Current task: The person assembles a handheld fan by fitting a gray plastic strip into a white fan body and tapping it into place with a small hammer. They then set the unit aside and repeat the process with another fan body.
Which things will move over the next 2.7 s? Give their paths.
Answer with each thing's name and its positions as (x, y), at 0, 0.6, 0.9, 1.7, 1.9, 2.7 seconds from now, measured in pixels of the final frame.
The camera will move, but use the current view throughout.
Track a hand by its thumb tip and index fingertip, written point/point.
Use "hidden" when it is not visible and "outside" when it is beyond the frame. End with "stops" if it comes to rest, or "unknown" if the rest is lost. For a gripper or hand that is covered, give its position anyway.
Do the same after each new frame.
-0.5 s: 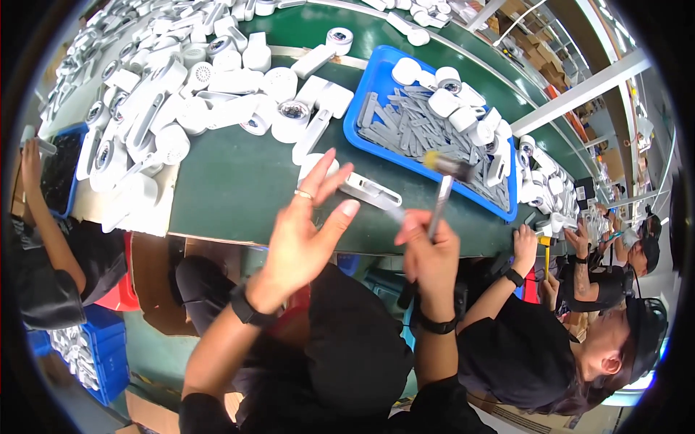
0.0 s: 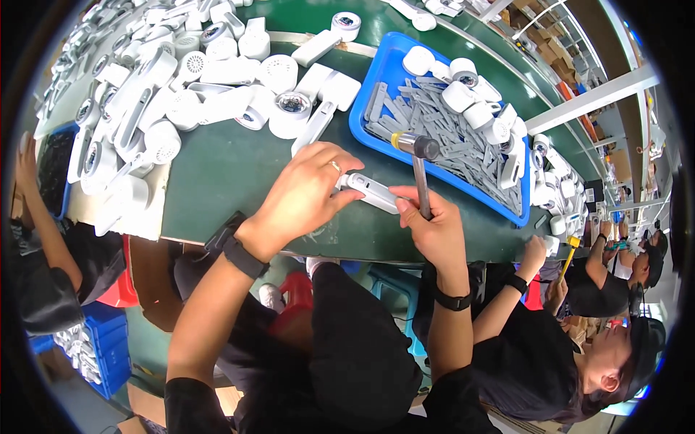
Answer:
small hammer: (421, 187) (422, 185) (427, 197) (442, 212) (441, 243) (423, 244)
left hand: (356, 196)/(356, 169) (356, 199)/(352, 184) (353, 203)/(353, 183) (355, 210)/(374, 198) stops
right hand: (399, 201)/(393, 191) (403, 200)/(401, 191) (404, 196)/(390, 196) (442, 217)/(422, 201) (454, 250)/(431, 230) (425, 255)/(421, 230)

